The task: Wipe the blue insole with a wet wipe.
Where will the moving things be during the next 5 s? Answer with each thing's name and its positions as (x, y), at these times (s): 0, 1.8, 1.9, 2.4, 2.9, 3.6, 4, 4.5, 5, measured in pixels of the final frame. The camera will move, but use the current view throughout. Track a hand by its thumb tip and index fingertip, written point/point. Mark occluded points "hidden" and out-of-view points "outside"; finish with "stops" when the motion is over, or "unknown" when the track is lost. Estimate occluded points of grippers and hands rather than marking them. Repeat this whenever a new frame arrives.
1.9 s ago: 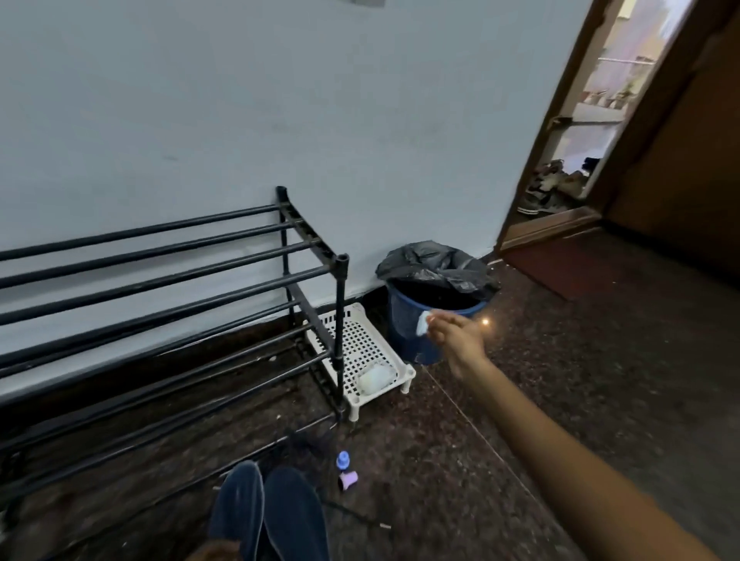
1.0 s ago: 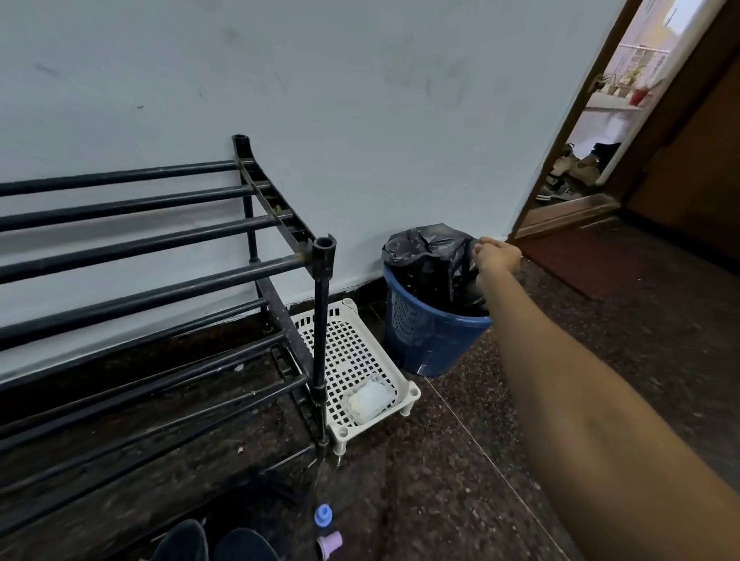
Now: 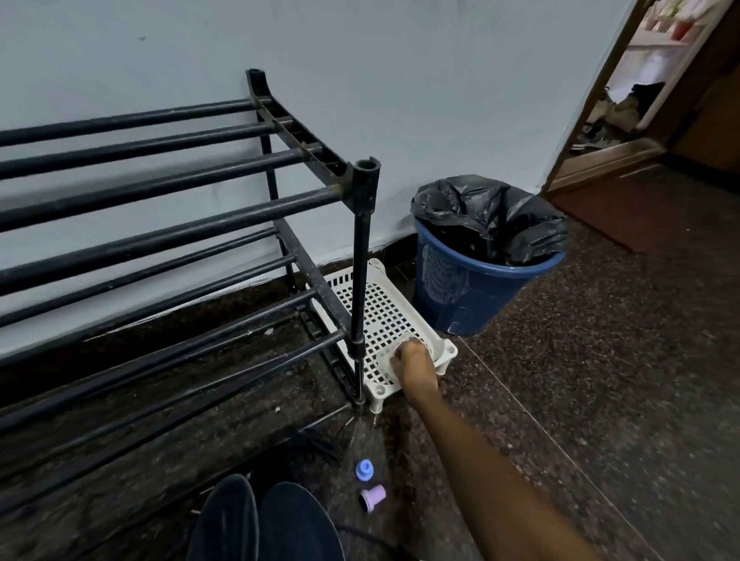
blue insole: (225, 523) (225, 523) (225, 523) (225, 523) outside outside (193, 560) outside outside

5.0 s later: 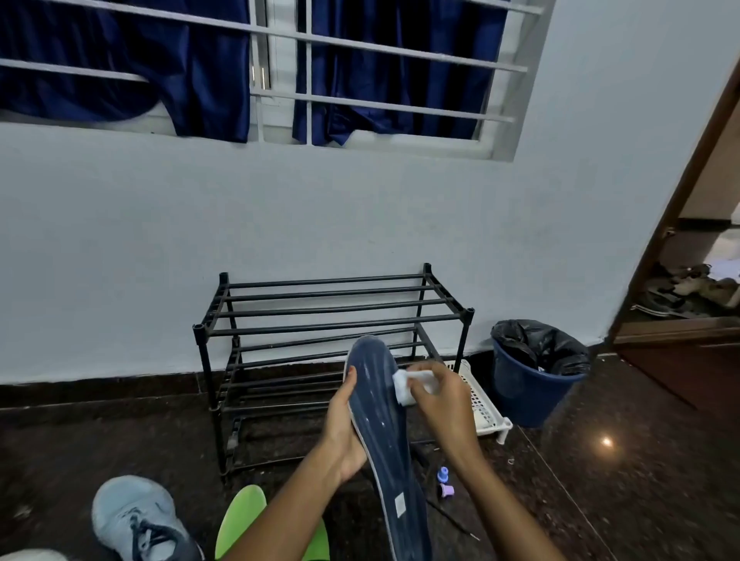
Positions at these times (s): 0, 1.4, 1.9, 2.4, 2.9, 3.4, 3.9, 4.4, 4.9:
folded white wet wipe: (409, 384) (352, 391) (352, 393) (354, 391) (356, 388) (360, 386) (369, 370) (368, 353) hidden
blue insole: (386, 445) (371, 431) (371, 447) (378, 454) (380, 451) (383, 449) (390, 452) (396, 455) (390, 456)
left hand: (357, 366)/(393, 382) (346, 367)/(378, 382) (350, 364)/(380, 383) (352, 365)/(381, 383) (349, 362)/(377, 384) (350, 361)/(376, 383) (357, 362)/(386, 381) (363, 362)/(389, 365) (360, 360)/(385, 365)
right hand: (412, 382)/(408, 373) (356, 399)/(347, 393) (364, 397)/(349, 393) (363, 392)/(353, 387) (364, 389)/(359, 386) (370, 387)/(363, 383) (378, 372)/(371, 369) (377, 351)/(369, 350) (366, 357)/(358, 357)

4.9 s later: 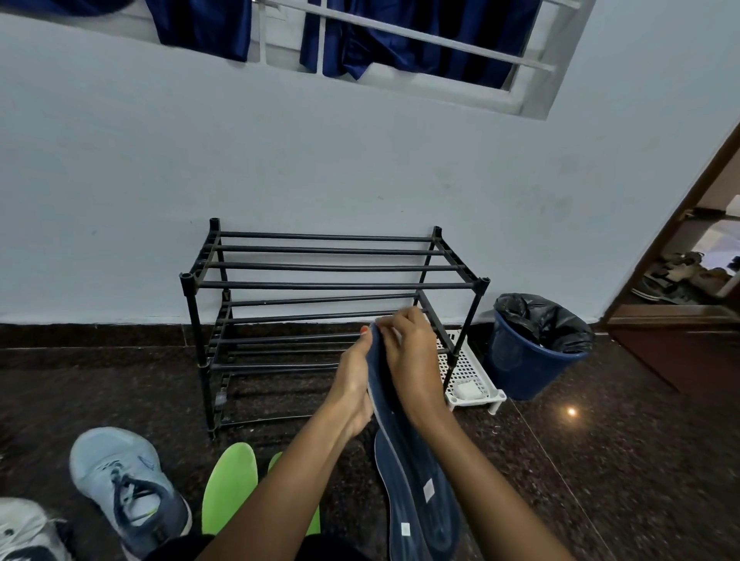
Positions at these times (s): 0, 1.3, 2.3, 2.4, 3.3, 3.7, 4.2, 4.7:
folded white wet wipe: hidden (397, 326) (357, 364) (358, 375) (369, 367) (380, 348) (377, 348) (374, 347)
blue insole: (404, 433) (407, 416) (389, 436) (388, 438) (392, 436) (394, 433) (393, 433) (398, 428)
left hand: (375, 327)/(405, 334) (371, 316)/(408, 336) (360, 321)/(395, 347) (362, 324)/(395, 349) (360, 322)/(394, 344) (365, 324)/(390, 341) stops
right hand: (382, 324)/(373, 322) (403, 328)/(397, 322) (367, 367)/(358, 367) (366, 380)/(358, 379) (376, 365)/(369, 370) (389, 350)/(380, 351) (374, 356)/(365, 363) (384, 344)/(375, 349)

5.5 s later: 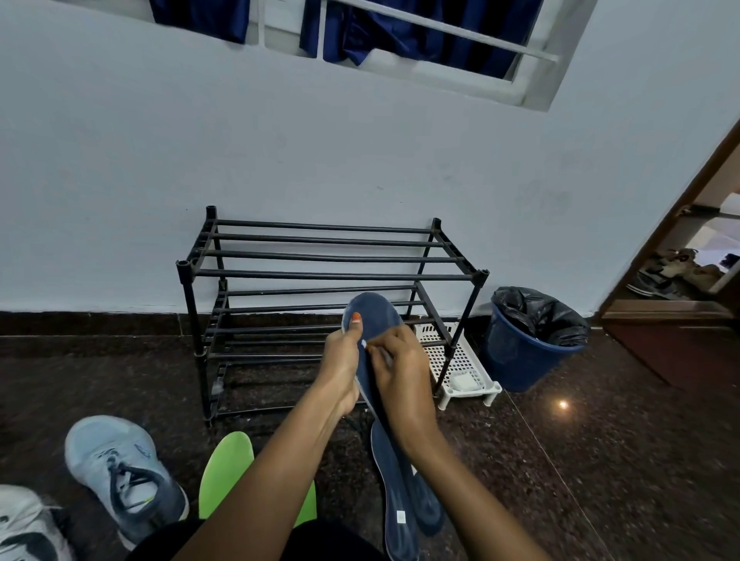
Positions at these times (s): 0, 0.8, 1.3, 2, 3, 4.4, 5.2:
folded white wet wipe: (364, 344) (385, 317) (377, 332) hidden (387, 358) (366, 340) (347, 331)
blue insole: (382, 408) (398, 417) (391, 417) (383, 416) (386, 405) (379, 384) (365, 396)
left hand: (359, 315)/(376, 325) (378, 335)/(377, 327) (377, 340)/(375, 336) (373, 339)/(371, 334) (369, 320)/(369, 323) (344, 292)/(387, 313) (339, 301)/(381, 326)
right hand: (375, 345)/(365, 348) (393, 320)/(384, 325) (388, 334)/(377, 335) (382, 343)/(373, 348) (379, 354)/(375, 353) (366, 345)/(367, 325) (356, 340)/(350, 328)

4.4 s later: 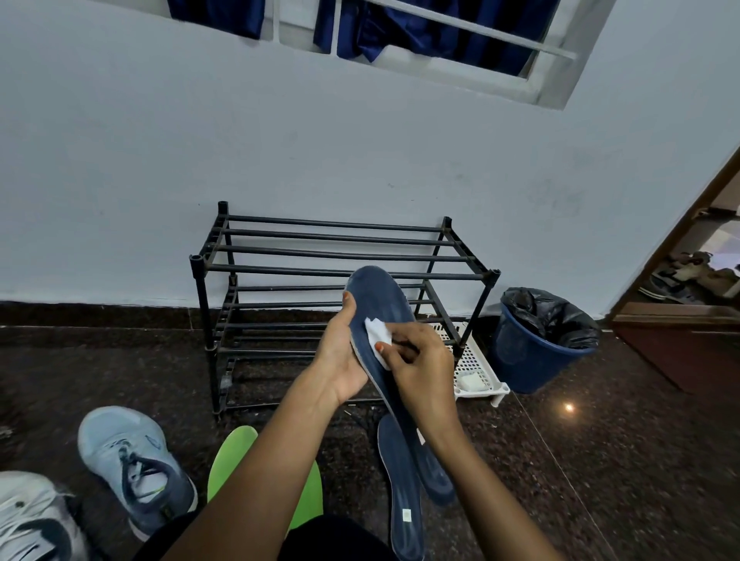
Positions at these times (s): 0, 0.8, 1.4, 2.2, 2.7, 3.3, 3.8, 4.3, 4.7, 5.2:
folded white wet wipe: (378, 338) (359, 328) (358, 358) (348, 354) (348, 359) (351, 357) (371, 329) (375, 325) (393, 322) (394, 318)
blue insole: (391, 382) (376, 394) (377, 398) (375, 373) (376, 370) (377, 364) (383, 395) (383, 391) (393, 393) (399, 398)
left hand: (357, 289)/(400, 311) (352, 298)/(393, 323) (353, 302)/(384, 324) (342, 299)/(371, 316) (342, 299)/(369, 319) (345, 300)/(368, 315) (364, 311)/(376, 321) (359, 316)/(368, 328) (368, 318)/(379, 332) (374, 319)/(385, 336)
right hand: (378, 343)/(379, 323) (368, 338)/(362, 326) (368, 365)/(359, 358) (359, 362)/(350, 357) (359, 366)/(351, 360) (361, 365)/(353, 358) (381, 334)/(373, 331) (385, 327)/(379, 325) (402, 323)/(396, 322) (402, 318)/(396, 321)

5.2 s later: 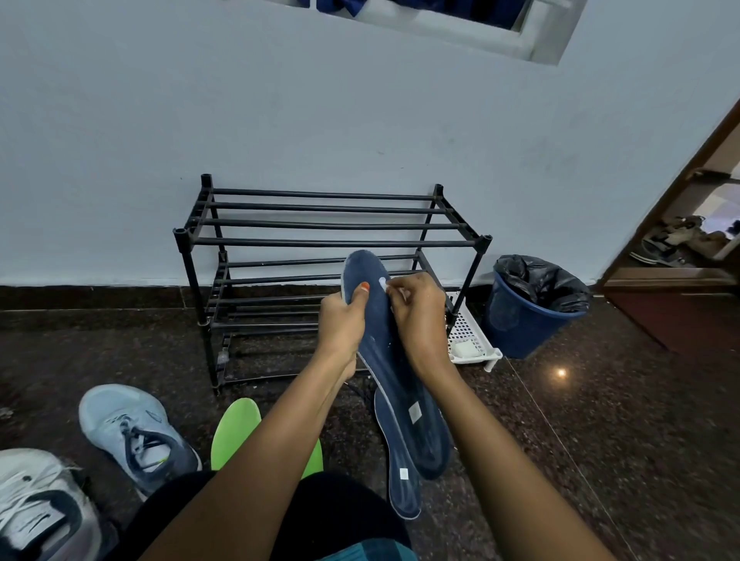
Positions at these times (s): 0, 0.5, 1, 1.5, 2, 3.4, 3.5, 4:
folded white wet wipe: (384, 283) (387, 280) (375, 298) (401, 290) (363, 304) (351, 301) (351, 308) (363, 301)
blue insole: (391, 361) (390, 359) (384, 357) (381, 334) (371, 342) (365, 342) (363, 346) (372, 347)
left hand: (364, 285)/(375, 302) (365, 283)/(375, 299) (358, 281)/(367, 298) (376, 277)/(394, 283) (331, 256)/(382, 273) (328, 263)/(377, 279) (326, 264)/(373, 277) (330, 266)/(380, 283)
right hand: (392, 283)/(386, 287) (396, 281)/(388, 278) (385, 300)/(379, 296) (402, 271)/(401, 274) (366, 317)/(358, 295) (364, 309)/(352, 299) (362, 318)/(352, 310) (368, 307)/(362, 299)

